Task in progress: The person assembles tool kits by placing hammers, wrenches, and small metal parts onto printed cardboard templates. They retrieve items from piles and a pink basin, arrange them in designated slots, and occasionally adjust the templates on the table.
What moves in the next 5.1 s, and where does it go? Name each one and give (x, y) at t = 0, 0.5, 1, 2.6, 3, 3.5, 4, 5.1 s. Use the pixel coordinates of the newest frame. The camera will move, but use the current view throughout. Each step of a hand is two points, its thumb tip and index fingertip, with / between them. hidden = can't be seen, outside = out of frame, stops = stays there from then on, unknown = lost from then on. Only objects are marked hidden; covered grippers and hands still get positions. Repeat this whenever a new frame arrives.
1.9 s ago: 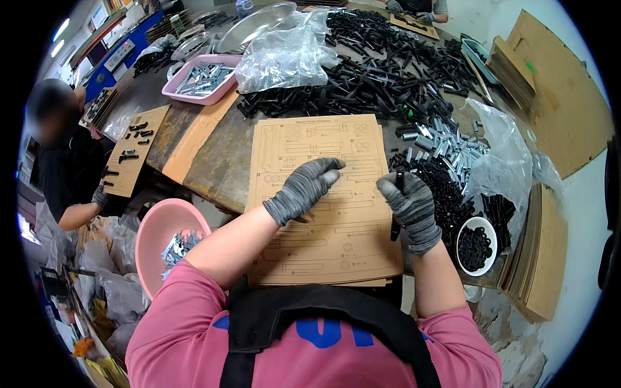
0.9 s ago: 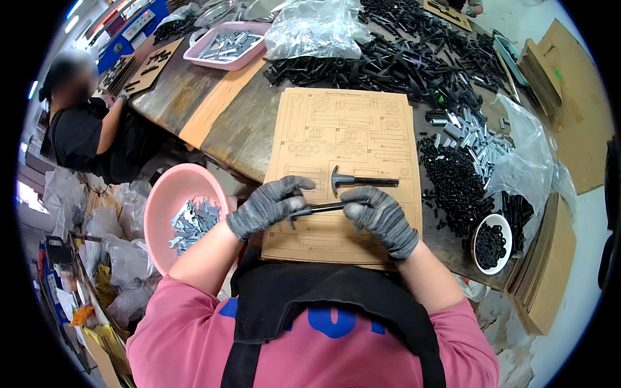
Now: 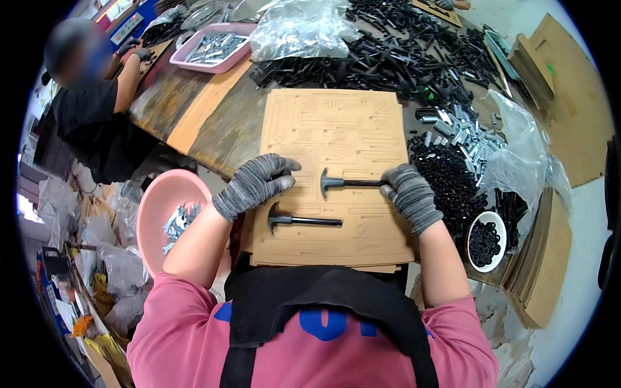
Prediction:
silver metal sleeve: hidden hidden (442, 114) (356, 172) stops
left hand: (290, 182)/(295, 168) (318, 153)/(318, 131) (318, 152)/(317, 130) (311, 151)/(313, 130) (309, 151)/(312, 131) (315, 152)/(316, 132) (316, 153)/(316, 132) (365, 144)/(366, 142)
right hand: (385, 188)/(387, 175) (425, 138)/(428, 129) (427, 133)/(429, 122) (499, 194)/(499, 190) (497, 188)/(497, 184) (501, 194)/(502, 190) (507, 192)/(507, 183) (383, 142)/(385, 128)

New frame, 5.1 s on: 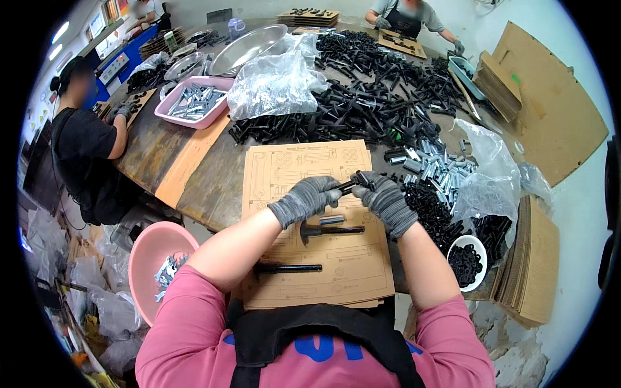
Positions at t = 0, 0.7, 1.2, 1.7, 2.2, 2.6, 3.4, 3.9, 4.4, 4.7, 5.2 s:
left hand: (338, 193)/(339, 191) (335, 186)/(336, 177) (346, 194)/(344, 182) (345, 200)/(347, 190) (341, 210)/(339, 202) (317, 187)/(314, 179) (306, 187)/(305, 182) (304, 187)/(304, 180) (391, 232)/(394, 224) (386, 230)/(390, 227) (394, 235)/(395, 234)
right hand: (354, 189)/(356, 176) (363, 202)/(363, 195) (387, 207)/(386, 196) (385, 213)/(386, 201) (375, 206)/(375, 198) (397, 200)/(401, 198) (314, 291)/(313, 284) (392, 258)/(392, 249) (405, 255)/(413, 245) (407, 262)/(411, 256) (410, 266)/(410, 259)

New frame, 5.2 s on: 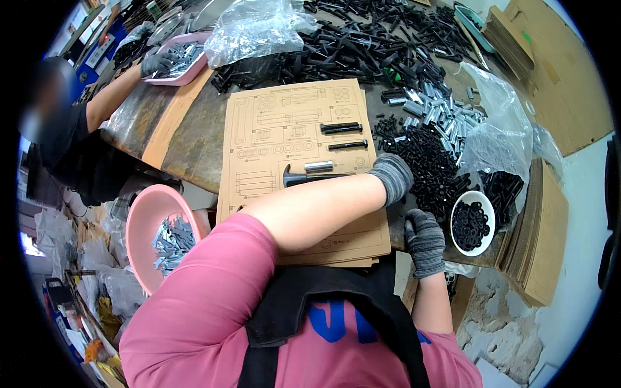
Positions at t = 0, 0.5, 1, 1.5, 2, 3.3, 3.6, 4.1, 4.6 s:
bunch of short black screws: hidden hidden hidden hidden (289, 125) (301, 129) stops
left hand: (394, 186)/(394, 183) (391, 189)/(393, 186) (394, 188)/(396, 183) (292, 133)/(294, 127) (288, 130)/(290, 121) (303, 138)/(302, 127) (316, 132)/(315, 118) (392, 185)/(397, 183) (389, 173)/(392, 168)
right hand: (410, 222)/(411, 214) (419, 218)/(421, 210) (423, 212)/(427, 204) (367, 156)/(369, 146) (297, 132)/(302, 126) (382, 136)/(384, 131) (418, 194)/(422, 184) (398, 199)/(409, 194) (404, 201)/(409, 195)

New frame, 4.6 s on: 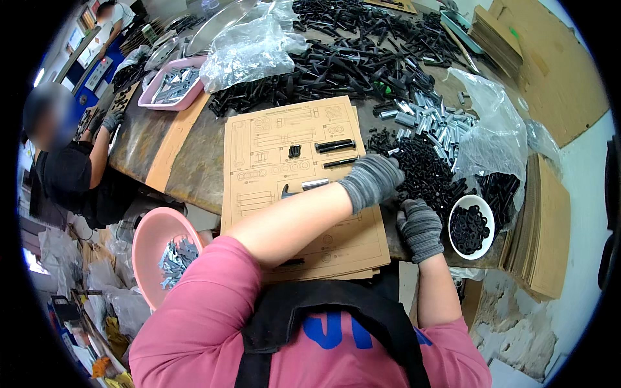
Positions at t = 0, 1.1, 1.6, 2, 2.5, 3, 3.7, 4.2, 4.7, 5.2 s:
pair of medium black bolts: hidden hidden hidden hidden hidden hidden hidden (245, 117) (265, 132) (259, 135)
pair of medium black bolts: hidden hidden hidden hidden hidden hidden hidden (259, 117) (298, 129) (300, 132)
left hand: (385, 186)/(388, 181) (258, 160)/(264, 149) (265, 164)/(266, 152) (266, 164)/(266, 151) (265, 155)/(262, 141) (233, 107)/(219, 102) (220, 114)/(212, 109) (251, 130)/(254, 115) (264, 135)/(265, 131) (250, 125)/(247, 120)
right hand: (402, 212)/(406, 206) (279, 157)/(279, 152) (281, 150)/(279, 146) (277, 147)/(279, 142) (293, 132)/(296, 131) (290, 134)/(294, 132) (291, 133)/(295, 131) (265, 126)/(261, 91) (308, 126)/(308, 120) (316, 128)/(312, 122)

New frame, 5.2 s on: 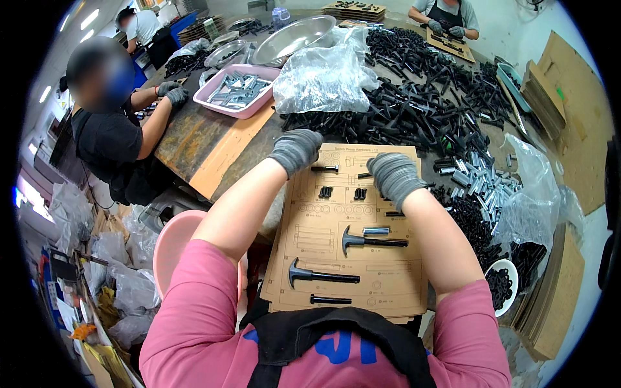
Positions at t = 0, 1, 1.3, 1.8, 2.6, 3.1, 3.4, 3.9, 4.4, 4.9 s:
pair of medium black bolts: (325, 169) (337, 177) stops
flat silver wrench: hidden hidden hidden hidden hidden hidden hidden (208, 244) (243, 257) (250, 255)
flat silver wrench: hidden hidden hidden hidden hidden hidden hidden hidden (254, 253) (269, 251)
purple-tinted flat wrench: hidden hidden hidden hidden hidden hidden hidden (216, 238) (247, 251) (158, 274)
left hand: (315, 155)/(312, 149) (327, 178)/(337, 169) (280, 172)/(286, 160) (196, 263)/(195, 259) (228, 258)/(228, 251) (233, 264)/(231, 259) (230, 265)/(229, 259) (197, 228)/(197, 223) (222, 239)/(233, 236) (151, 267)/(157, 269)
right hand: (380, 173)/(377, 166) (374, 181)/(367, 170) (391, 173)/(387, 161) (403, 199)/(396, 189) (390, 221)/(381, 208) (388, 227)/(382, 214) (390, 227)/(383, 214) (304, 242)/(299, 225) (253, 272)/(248, 263) (269, 273)/(266, 271)

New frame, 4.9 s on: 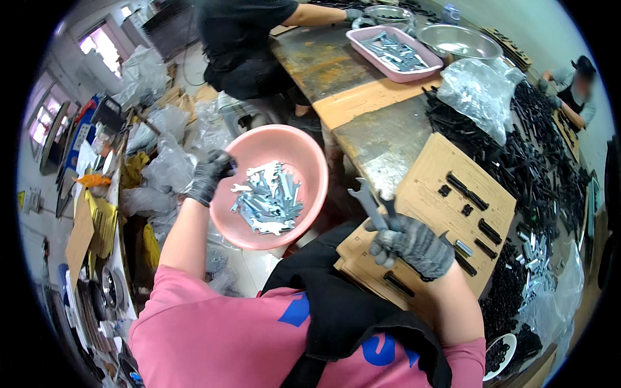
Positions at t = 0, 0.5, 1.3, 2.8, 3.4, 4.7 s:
flat silver wrench: (370, 206) (384, 209) (448, 214) (437, 158) (427, 163) (450, 167)
flat silver wrench: (391, 212) (405, 216) hidden hidden hidden hidden
left hand: (229, 157)/(233, 162) (195, 181)/(186, 174) (451, 230)/(452, 221) (436, 166)/(438, 153) (423, 158)/(420, 157) (487, 233)/(491, 222)
right hand: (382, 233)/(370, 228) (393, 234)/(381, 228) (430, 240)/(448, 222) (492, 352)/(496, 346) (488, 351)/(496, 342) (495, 234)/(494, 232)

